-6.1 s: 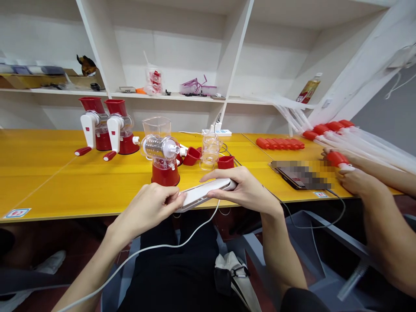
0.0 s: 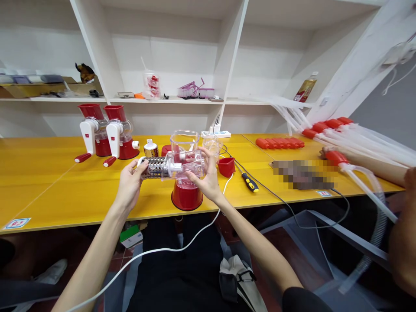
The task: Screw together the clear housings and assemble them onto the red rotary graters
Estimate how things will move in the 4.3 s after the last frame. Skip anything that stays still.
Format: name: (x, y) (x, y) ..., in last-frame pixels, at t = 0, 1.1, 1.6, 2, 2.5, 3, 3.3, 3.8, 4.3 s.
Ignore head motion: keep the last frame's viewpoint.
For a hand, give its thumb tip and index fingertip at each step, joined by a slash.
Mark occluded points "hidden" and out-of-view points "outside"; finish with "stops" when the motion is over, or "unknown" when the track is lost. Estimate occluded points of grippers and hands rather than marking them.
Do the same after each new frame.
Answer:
metal grater drum with white ends: (158, 167) (152, 171) (135, 167) (138, 164) (150, 162) (155, 159) stops
clear plastic grater housing: (185, 156) (186, 156) (186, 155) (185, 155) (183, 155) (180, 154) (176, 156) (170, 155) (174, 158)
red grater base: (187, 195) (187, 195) (187, 195) (186, 194) (188, 194) (185, 192) (182, 193) (176, 193) (178, 195)
left hand: (150, 161)/(148, 163) (159, 181)/(153, 167) (141, 174)/(141, 162) (147, 168)/(139, 161) (157, 168)/(145, 160) (145, 155)/(139, 154) (172, 170)/(158, 155) (176, 188)/(162, 181) (184, 195)/(170, 177)
right hand: (185, 172)/(196, 149) (185, 172)/(197, 147) (185, 172)/(197, 146) (185, 172)/(197, 146) (186, 173)/(198, 144) (180, 179)/(194, 147) (173, 182)/(187, 156) (170, 182)/(177, 165) (185, 184)/(184, 175)

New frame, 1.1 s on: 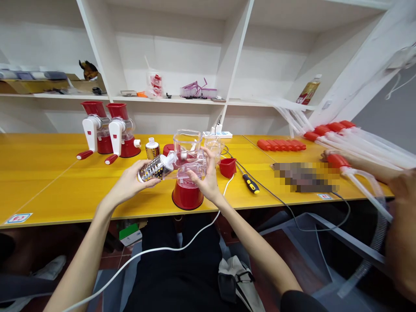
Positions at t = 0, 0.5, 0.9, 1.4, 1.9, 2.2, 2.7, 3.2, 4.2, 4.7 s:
metal grater drum with white ends: (155, 169) (138, 165) (141, 162) (152, 160) (158, 158) stops
clear plastic grater housing: (188, 155) (188, 155) (187, 155) (185, 155) (182, 153) (178, 155) (172, 154) (175, 158) (177, 160) (185, 162)
red grater base: (188, 194) (188, 194) (188, 194) (189, 193) (187, 192) (184, 193) (178, 193) (180, 194) (179, 195) (186, 200)
left hand: (161, 180)/(155, 165) (143, 172)/(143, 160) (149, 167)/(140, 159) (158, 167)/(147, 159) (147, 154)/(141, 152) (174, 169)/(160, 154) (177, 187)/(163, 180) (185, 194)/(171, 176) (187, 191)/(182, 176) (192, 198)/(187, 175)
right hand: (187, 171)/(200, 146) (187, 171)/(199, 146) (187, 172)/(199, 146) (188, 172)/(200, 143) (182, 178)/(196, 147) (175, 181)/(189, 156) (171, 181)/(179, 164) (187, 183)/(186, 174) (171, 179)/(190, 146) (180, 179)/(189, 147)

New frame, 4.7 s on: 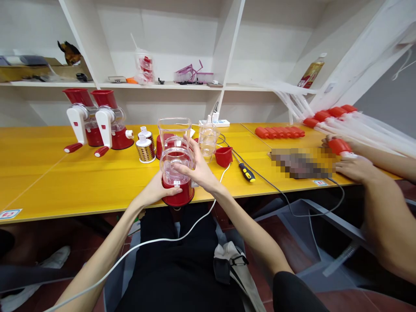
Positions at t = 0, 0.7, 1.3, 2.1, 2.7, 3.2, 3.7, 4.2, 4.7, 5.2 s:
clear plastic grater housing: (177, 153) (181, 152) (199, 138) (193, 145) (157, 160) (161, 170) (168, 172) (168, 164) (157, 167) (159, 167)
red grater base: (178, 192) (180, 193) (155, 174) (123, 167) (117, 167) stops
left hand: (185, 189)/(181, 166) (186, 192)/(179, 165) (159, 180)/(153, 158) (138, 165)/(115, 134) (165, 172)/(151, 135) (168, 178)/(165, 147) (164, 170)/(158, 148) (158, 163)/(157, 147) (166, 169)/(154, 144) (170, 175)/(155, 143)
right hand: (170, 170)/(181, 136) (190, 168)/(180, 137) (204, 155)/(201, 124) (203, 145)/(187, 137) (181, 157)/(169, 166) (157, 186)/(163, 153) (170, 162)/(177, 151) (163, 173)/(176, 144) (205, 151)/(204, 154) (240, 176)/(239, 171)

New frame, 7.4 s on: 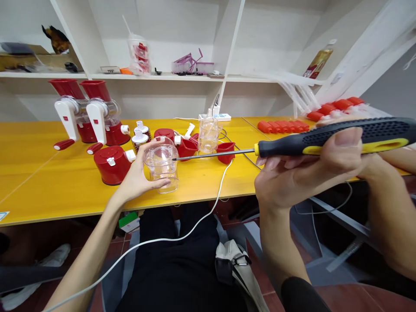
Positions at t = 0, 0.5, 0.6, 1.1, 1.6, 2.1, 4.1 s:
black and yellow screwdriver: (315, 142) (315, 146) (314, 147) (316, 146) (317, 143) hidden (164, 27)
right hand: (344, 137)/(330, 128) (334, 143)/(318, 127) (336, 146)/(317, 133) (338, 131)/(325, 146) (341, 124)/(323, 137) (363, 27)/(306, 75) outside

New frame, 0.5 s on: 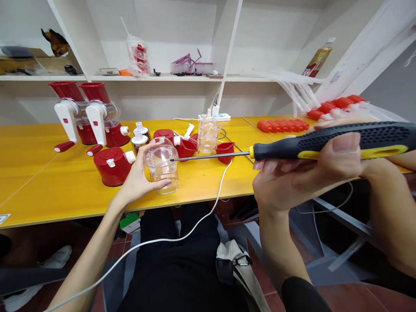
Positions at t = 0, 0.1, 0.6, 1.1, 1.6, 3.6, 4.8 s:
black and yellow screwdriver: (312, 146) (311, 146) (313, 146) (314, 142) hidden (160, 31) (141, 21)
right hand: (332, 142)/(316, 127) (334, 145)/(314, 132) (335, 130)/(323, 146) (337, 123)/(320, 137) (356, 27)/(301, 76) outside outside

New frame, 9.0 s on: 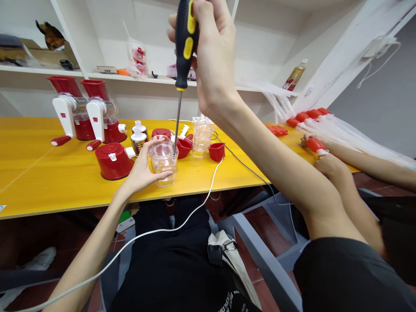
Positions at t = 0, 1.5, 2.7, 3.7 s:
right hand: outside outside (172, 2)/outside (183, 1)/outside

